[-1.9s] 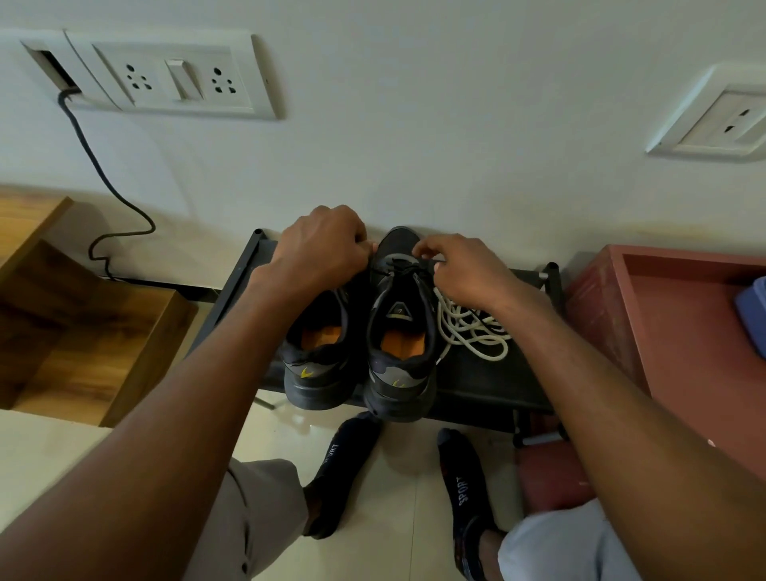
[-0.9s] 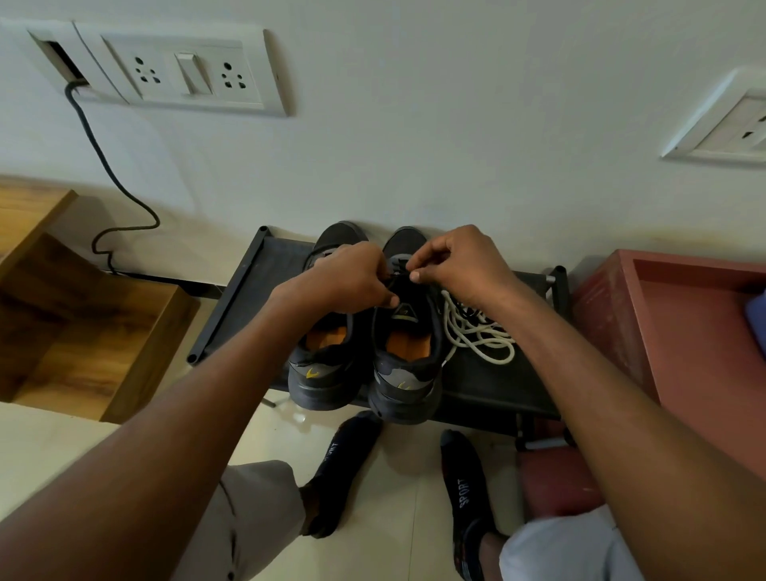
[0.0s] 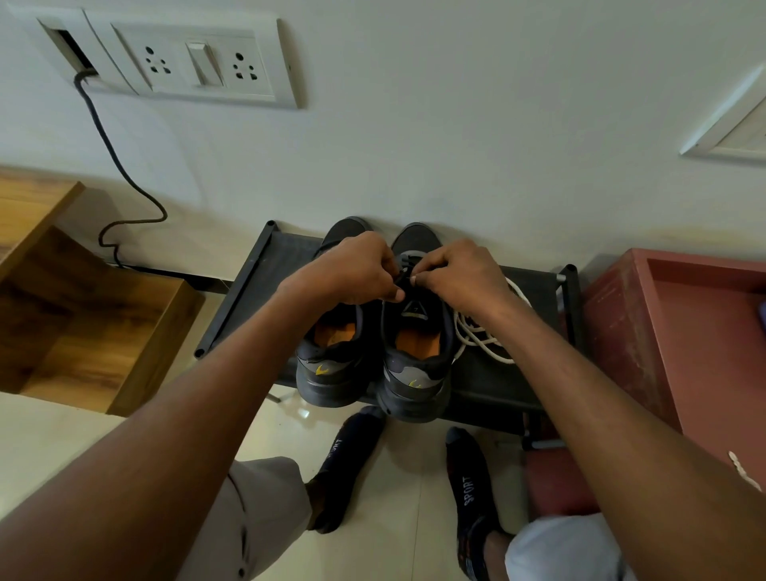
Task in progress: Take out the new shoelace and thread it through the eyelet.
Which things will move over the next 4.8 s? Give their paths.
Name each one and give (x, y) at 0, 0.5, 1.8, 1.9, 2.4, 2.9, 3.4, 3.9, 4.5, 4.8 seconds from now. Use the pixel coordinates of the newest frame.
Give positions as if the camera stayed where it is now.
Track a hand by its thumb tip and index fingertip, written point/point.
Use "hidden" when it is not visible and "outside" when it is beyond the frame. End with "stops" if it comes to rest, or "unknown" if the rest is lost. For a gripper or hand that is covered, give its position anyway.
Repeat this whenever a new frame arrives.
black shoelace: (406, 273) (403, 270) (399, 211) (397, 225) (392, 199) (354, 224) (352, 283) (434, 200) (429, 210) (404, 216)
left hand: (398, 297)/(386, 288) (389, 272)/(393, 283) (372, 163)/(385, 176) (381, 185)/(384, 195) (376, 140)/(400, 162) (370, 225)/(349, 261) (328, 224)/(316, 242) (386, 136)/(417, 170) (415, 180)/(404, 199) (357, 221)/(354, 226)
right hand: (413, 278)/(407, 277) (426, 281)/(402, 275) (393, 249)/(392, 248) (402, 224)/(401, 220) (404, 255)/(392, 248) (412, 237)/(392, 241) (386, 256)/(387, 273) (445, 170)/(445, 232) (434, 220)/(424, 232) (465, 195)/(451, 196)

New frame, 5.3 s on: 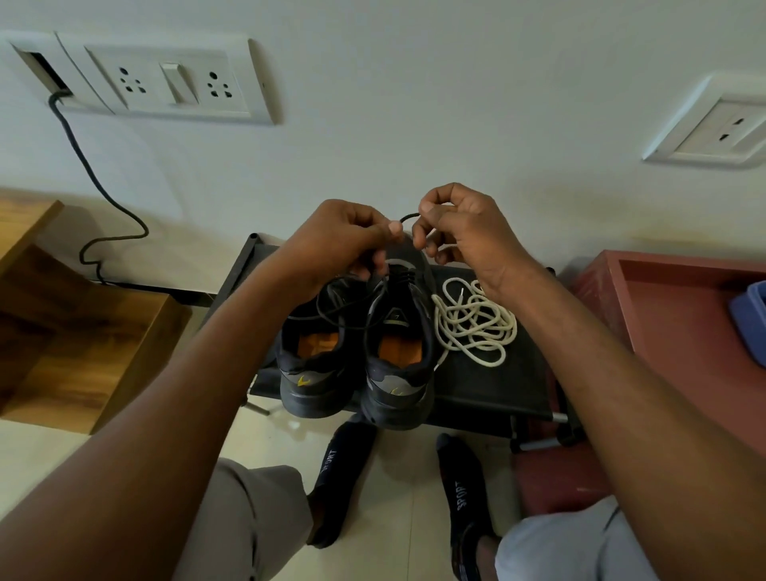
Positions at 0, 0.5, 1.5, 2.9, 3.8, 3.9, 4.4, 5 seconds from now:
black shoelace: (407, 218) (409, 275) (414, 282) (425, 278) (437, 224) (420, 214) (387, 208) (414, 183)
left hand: (398, 231)/(396, 244) (398, 266)/(396, 271) (404, 290)/(407, 292) (407, 272)/(405, 262) (389, 169)/(399, 188) (416, 187)/(418, 214) (344, 119)/(375, 167) (342, 203)/(361, 193)
right hand: (424, 207)/(421, 211) (415, 300)/(422, 292) (428, 301)/(429, 295) (434, 279)/(432, 283) (444, 191)/(433, 181) (443, 186)/(445, 172) (402, 276)/(408, 263) (445, 174)/(438, 169)

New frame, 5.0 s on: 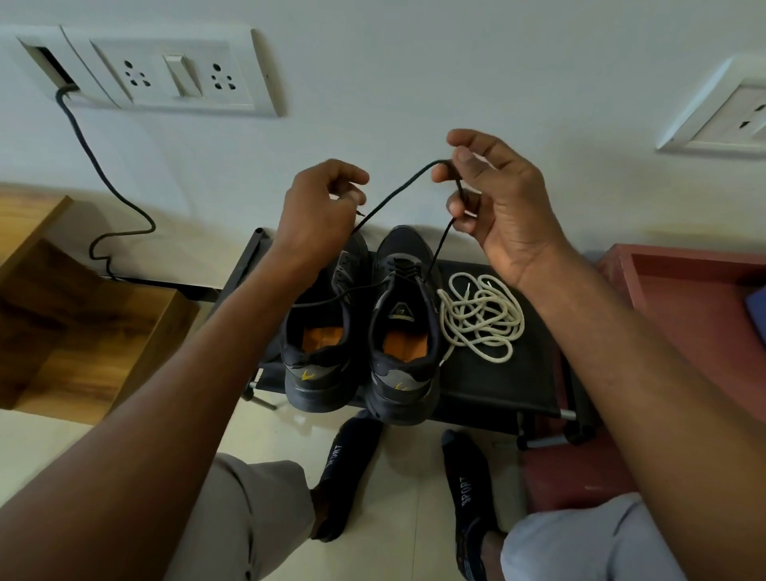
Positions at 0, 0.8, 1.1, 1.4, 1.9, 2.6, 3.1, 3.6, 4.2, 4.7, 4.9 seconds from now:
black shoelace: (419, 175) (439, 229) (397, 276) (392, 280) (389, 281) (389, 276) (362, 244) (396, 272) (383, 248) (390, 253) (373, 229)
left hand: (346, 196)/(365, 185) (404, 230)/(388, 218) (394, 301)/(375, 296) (385, 295)/(373, 298) (382, 293)/(375, 297) (372, 280)/(373, 291) (338, 163)/(351, 177) (381, 282)/(367, 280) (382, 202)/(376, 214) (382, 209)/(370, 242) (392, 248)/(382, 264)
right hand: (450, 165)/(444, 160) (441, 196)/(440, 193) (415, 274)/(408, 271) (400, 283)/(395, 282) (402, 285)/(402, 285) (405, 287)/(402, 288) (404, 301)/(399, 261) (440, 281)/(416, 265) (423, 256)/(414, 250) (377, 225)/(383, 217) (384, 219)/(386, 220)

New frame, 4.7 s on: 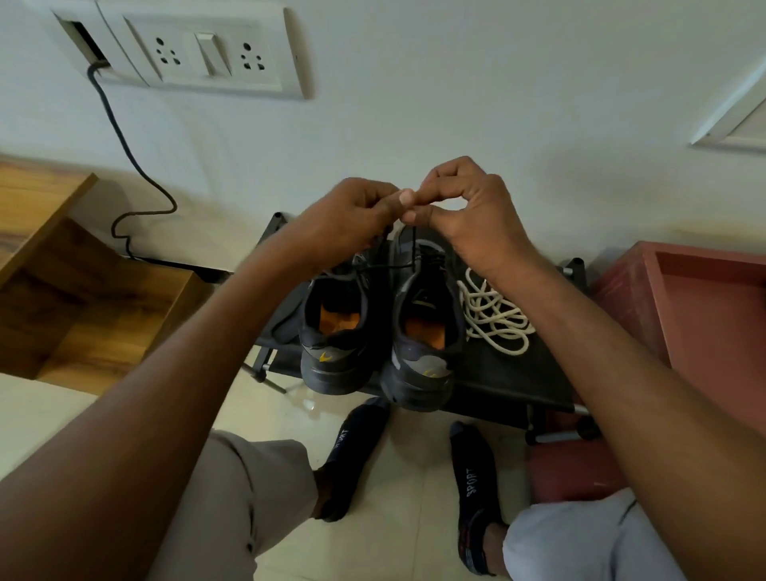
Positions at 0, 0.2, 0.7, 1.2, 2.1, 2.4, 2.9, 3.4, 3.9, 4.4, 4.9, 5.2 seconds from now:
black shoelace: (413, 240) (398, 214) (358, 251) (399, 234) (411, 221) (443, 184) (429, 173) (413, 216) (418, 267) (430, 268) (436, 272) (438, 269)
left hand: (408, 194)/(393, 227) (416, 234)/(405, 249) (357, 213)/(340, 245) (395, 208)/(379, 227) (389, 195)/(389, 214) (385, 99)/(405, 128) (404, 154)/(397, 175) (409, 189)/(401, 229) (424, 231)/(420, 236) (425, 270)/(421, 272) (428, 270)/(425, 271) (433, 276)/(429, 278)
right hand: (402, 210)/(409, 203) (409, 205)/(411, 206) (377, 266)/(371, 268) (418, 218)/(401, 207) (419, 199)/(425, 180) (455, 150)/(447, 145) (450, 172)/(436, 168) (445, 183)/(443, 189) (453, 278)/(450, 281) (442, 285)/(450, 284) (455, 296)/(452, 285) (453, 299)/(451, 286)

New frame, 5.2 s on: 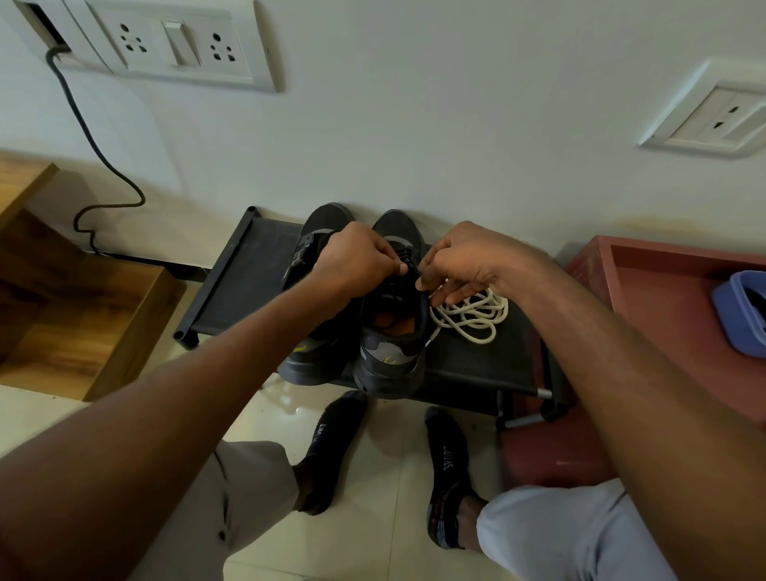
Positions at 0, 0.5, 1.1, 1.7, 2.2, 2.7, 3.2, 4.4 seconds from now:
black shoelace: (409, 261) (412, 265) (415, 265) (425, 249) (418, 178) (425, 198) (441, 180) (430, 229)
left hand: (405, 268)/(401, 270) (406, 272)/(405, 270) (408, 285)/(408, 278) (407, 256)/(409, 245) (423, 107)/(444, 122) (394, 217)/(392, 202) (423, 237)/(416, 253) (396, 232)/(381, 249)
right hand: (423, 290)/(422, 278) (435, 274)/(424, 276) (431, 272)/(425, 274) (441, 215)/(439, 230) (432, 241)/(413, 234) (454, 184)/(452, 176) (451, 158)/(442, 159) (422, 212)/(408, 218)

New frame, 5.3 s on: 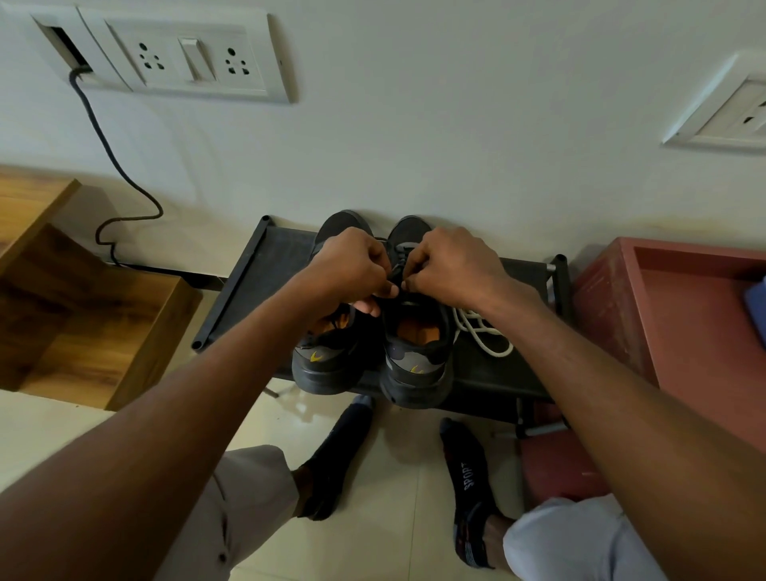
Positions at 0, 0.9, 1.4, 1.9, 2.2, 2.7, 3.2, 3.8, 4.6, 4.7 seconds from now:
black shoelace: (399, 272) (398, 268) (400, 268) (398, 260) (374, 213) (385, 225) (361, 243) (368, 239) (416, 201) (431, 197)
left hand: (390, 291)/(382, 285) (376, 280)/(382, 284) (379, 283)/(384, 287) (370, 266)/(374, 271) (331, 127)/(332, 133) (405, 199)/(404, 224) (333, 201)/(343, 220) (351, 210)/(340, 230) (381, 163)/(403, 213) (360, 128)/(402, 164)
right hand: (404, 282)/(398, 277) (401, 287)/(401, 283) (408, 274)/(411, 273) (427, 273)/(411, 271) (410, 250)/(395, 247) (398, 182)/(390, 179) (411, 236)/(398, 235) (399, 257)/(382, 245) (423, 169)/(411, 168) (439, 153)/(418, 167)

